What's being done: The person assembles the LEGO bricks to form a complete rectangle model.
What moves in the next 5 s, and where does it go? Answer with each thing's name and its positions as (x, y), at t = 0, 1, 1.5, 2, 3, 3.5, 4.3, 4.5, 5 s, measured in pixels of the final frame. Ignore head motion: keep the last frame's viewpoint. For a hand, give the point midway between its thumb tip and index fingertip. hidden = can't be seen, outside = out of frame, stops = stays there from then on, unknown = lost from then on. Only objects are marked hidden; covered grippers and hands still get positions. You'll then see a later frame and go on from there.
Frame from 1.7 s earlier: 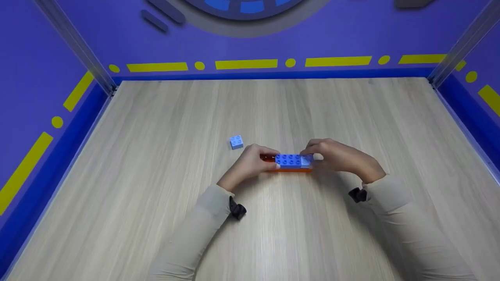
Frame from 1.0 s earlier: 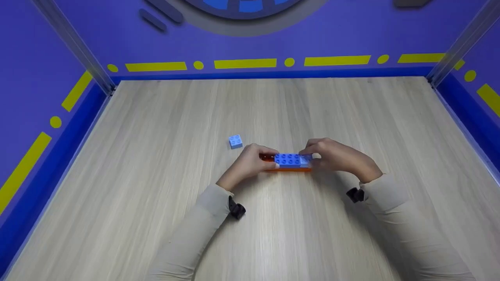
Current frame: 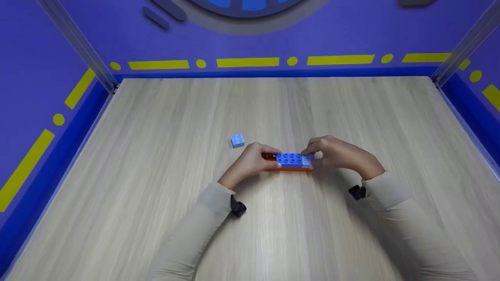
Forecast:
small light blue square brick: (237, 140) (237, 140) (237, 140) (237, 140) (238, 140) (241, 145) (246, 146) (249, 146) (255, 147)
left hand: (283, 162) (282, 158) (277, 155) (256, 144) (240, 143) (243, 148) (248, 148) (250, 148) (256, 150)

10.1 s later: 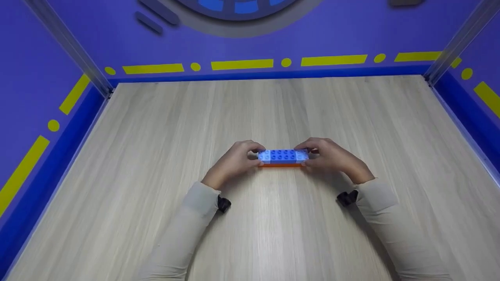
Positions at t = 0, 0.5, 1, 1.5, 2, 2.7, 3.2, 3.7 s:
small light blue square brick: (265, 156) (265, 154) (265, 143) (264, 135) (263, 131) (263, 126) stops
orange and blue brick assembly: (282, 158) (283, 156) (282, 147) (281, 139) (280, 134) (279, 130) stops
left hand: (267, 160) (268, 157) (267, 144) (265, 136) (263, 133) stops
right hand: (302, 160) (302, 156) (303, 146) (301, 137) (300, 132) (301, 128) stops

